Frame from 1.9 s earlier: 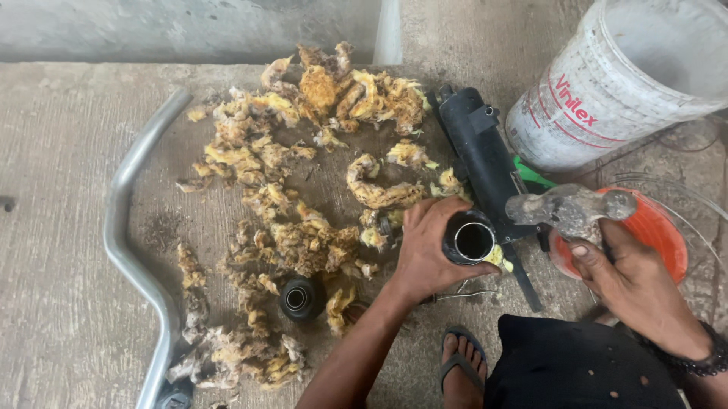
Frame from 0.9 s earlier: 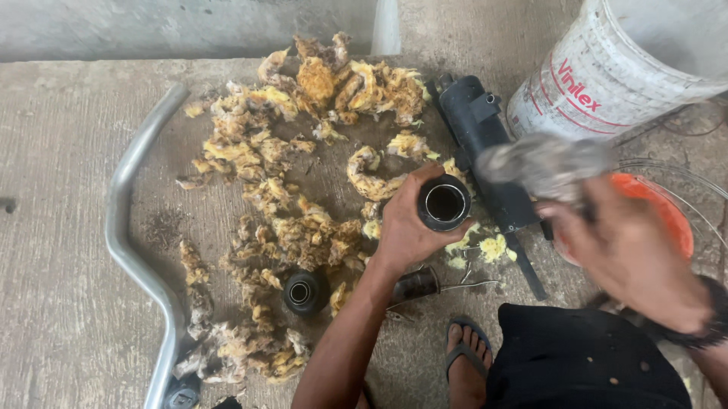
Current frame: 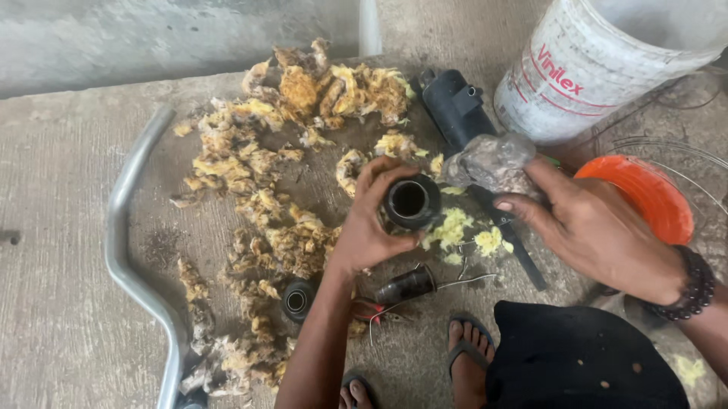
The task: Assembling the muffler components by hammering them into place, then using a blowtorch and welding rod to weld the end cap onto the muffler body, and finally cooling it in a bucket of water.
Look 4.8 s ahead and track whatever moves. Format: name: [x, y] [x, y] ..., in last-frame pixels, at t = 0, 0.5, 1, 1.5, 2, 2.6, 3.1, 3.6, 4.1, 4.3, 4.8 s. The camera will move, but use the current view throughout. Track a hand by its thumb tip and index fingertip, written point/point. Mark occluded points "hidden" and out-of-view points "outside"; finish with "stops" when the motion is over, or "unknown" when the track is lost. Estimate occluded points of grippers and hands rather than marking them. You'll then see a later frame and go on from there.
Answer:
silver muffler with black end cap: [411, 204] [409, 197] [407, 196] [409, 189] [414, 182] [418, 179] [416, 173] [410, 164] [407, 168] [402, 159] [391, 166]
ball-peen hammer: [494, 167] [483, 154] [480, 160] [479, 174] [495, 152] [493, 162] [522, 153] [564, 125] [540, 139] [548, 137] [555, 146]
left hand: [431, 241]/[415, 180] [437, 226]/[417, 173] [436, 224]/[417, 173] [439, 220]/[411, 159] [445, 198]/[414, 140] [446, 192]/[417, 134] [441, 189]/[408, 120] [444, 178]/[394, 115] [434, 177]/[395, 114] [432, 161]/[381, 106] [424, 163]/[358, 112]
right hand: [512, 221]/[513, 183] [497, 210]/[492, 143] [497, 215]/[486, 144] [501, 221]/[491, 180] [512, 206]/[509, 179] [513, 208]/[516, 193] [536, 204]/[548, 191] [572, 180]/[593, 152] [546, 188]/[566, 144] [554, 182]/[582, 144] [561, 189]/[591, 172]

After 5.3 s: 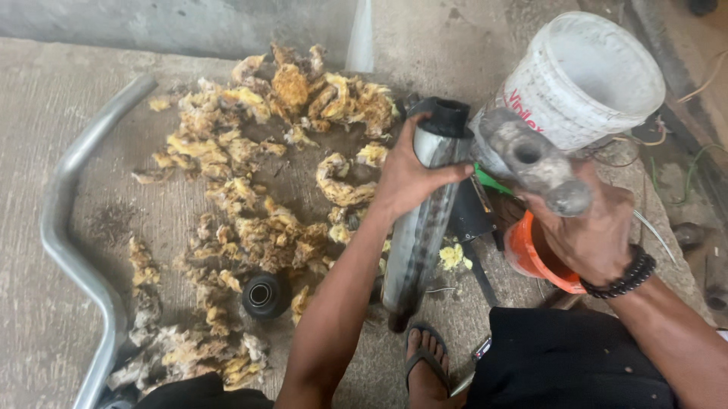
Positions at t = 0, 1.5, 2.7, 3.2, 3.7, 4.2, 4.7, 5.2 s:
silver muffler with black end cap: [423, 216] [441, 210] [409, 178] [407, 178] [402, 177] [405, 176] stops
ball-peen hammer: [530, 162] [577, 150] [478, 148] [470, 144] [478, 139] [491, 129] [474, 150] [485, 141]
left hand: [476, 178]/[433, 120] [485, 209]/[455, 129] [427, 206]/[411, 138] [420, 199]/[412, 151] [415, 196]/[409, 151] [418, 199]/[415, 150] [419, 199]/[420, 153] [420, 202]/[422, 156]
right hand: [532, 196]/[566, 175] [555, 190]/[568, 184] [481, 184]/[511, 194] [474, 180]/[489, 172] [483, 177]/[500, 182] [490, 174]/[506, 182] [486, 185]/[507, 186] [499, 181]/[530, 191]

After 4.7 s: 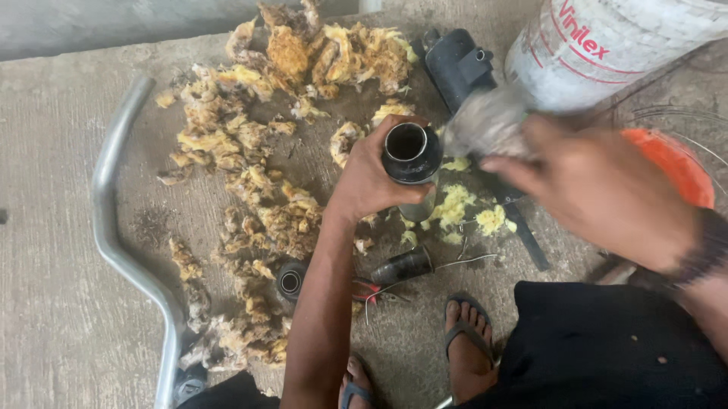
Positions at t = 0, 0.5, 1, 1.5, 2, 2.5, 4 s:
silver muffler with black end cap: [413, 168] [410, 174] [412, 176] [419, 178] [425, 178] [431, 182] [423, 160]
ball-peen hammer: [489, 127] [498, 117] [507, 109] [529, 93] [537, 104] [549, 135] [549, 234]
left hand: [426, 196]/[421, 137] [427, 199]/[424, 141] [430, 201]/[427, 142] [437, 205]/[435, 144] [441, 205]/[440, 146] [447, 210]/[447, 150] [458, 180]/[418, 121]
right hand: [507, 175]/[537, 170] [524, 167]/[569, 175] [529, 158]/[570, 170] [536, 153]/[584, 149] [541, 159]/[579, 163] [535, 177]/[582, 191] [554, 251]/[561, 227]

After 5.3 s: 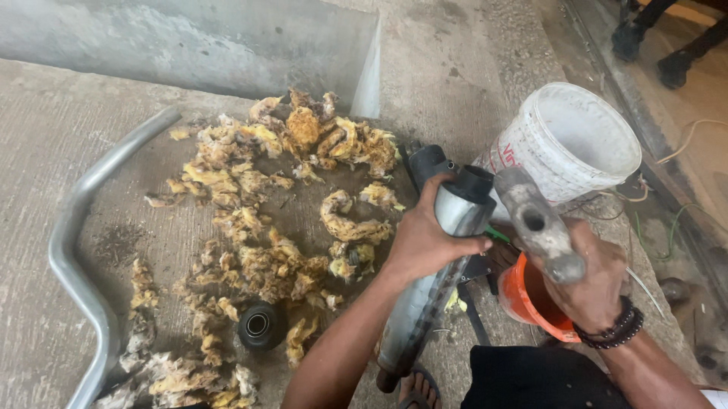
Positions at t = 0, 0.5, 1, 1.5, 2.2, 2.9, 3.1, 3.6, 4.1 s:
silver muffler with black end cap: [432, 276] [435, 275] [450, 239] [504, 250] [592, 299] [680, 368] [691, 367] [682, 378] [684, 372]
ball-peen hammer: [538, 225] [533, 228] [450, 299] [511, 332] [534, 355] stops
left hand: [490, 252]/[457, 183] [491, 252]/[457, 187] [478, 266]/[466, 205] [505, 282]/[514, 230] [585, 339]/[618, 276] outside/[695, 346] [689, 408]/[701, 340] outside/[685, 349] outside/[691, 364]
right hand: [534, 257]/[561, 247] [527, 254]/[551, 241] [452, 321]/[459, 312] [456, 341]/[457, 329] outside outside outside outside outside

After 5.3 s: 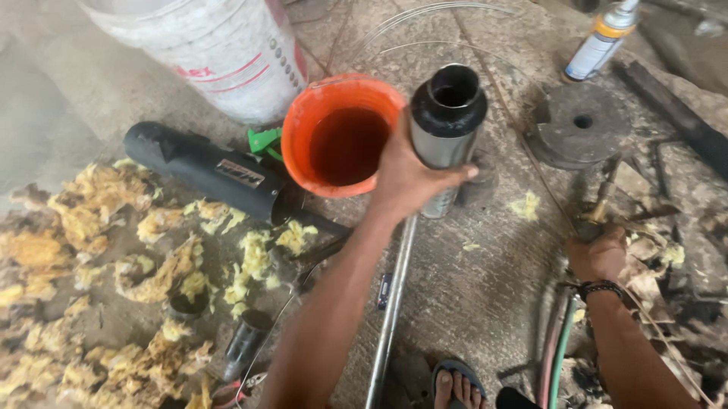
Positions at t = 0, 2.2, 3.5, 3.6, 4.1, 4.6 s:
silver muffler with black end cap: [444, 139] [365, 138] stops
brass gas blowtorch with hoses: [597, 214] [570, 83] [443, 167] [435, 171] [405, 188] [434, 189]
small patterned lighter: [384, 290] hidden hidden hidden [289, 120] [296, 138]
left hand: [475, 179]/[429, 109] [376, 162]/[365, 139] [393, 280]/[395, 273] [392, 257]/[394, 259] [302, 133]/[305, 112] [294, 115]/[301, 115]
right hand: [578, 244]/[605, 237] [532, 83]/[528, 113] [423, 211]/[411, 193] [415, 214]/[403, 197] [394, 233]/[382, 212] [426, 234]/[417, 209]

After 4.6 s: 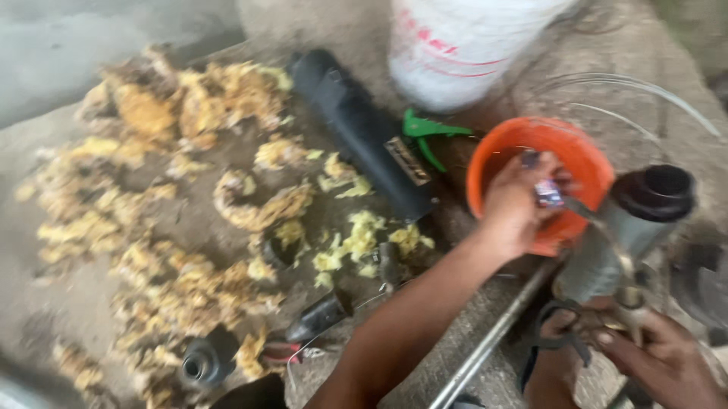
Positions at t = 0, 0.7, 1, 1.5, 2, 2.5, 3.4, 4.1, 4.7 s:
brass gas blowtorch with hoses: [629, 304] [646, 304] [642, 303] [630, 304] [622, 304] [631, 304] [692, 305] outside outside
small patterned lighter: [547, 192] [575, 211] [590, 204] [587, 215] [573, 213] [567, 217] [562, 249] [472, 322] [472, 322]
left hand: [554, 165]/[556, 167] [558, 192]/[594, 213] [595, 205]/[588, 198] [574, 197]/[594, 218] [557, 197]/[581, 222] [551, 203]/[575, 219] [556, 244]/[564, 262] [502, 325]/[483, 318] [608, 289]/[587, 227]
right hand: [599, 342]/[595, 310] [606, 340]/[600, 305] [605, 338]/[601, 305] [597, 338]/[590, 306] [592, 338]/[584, 310] [597, 338]/[590, 309] [641, 343]/[633, 310] outside outside

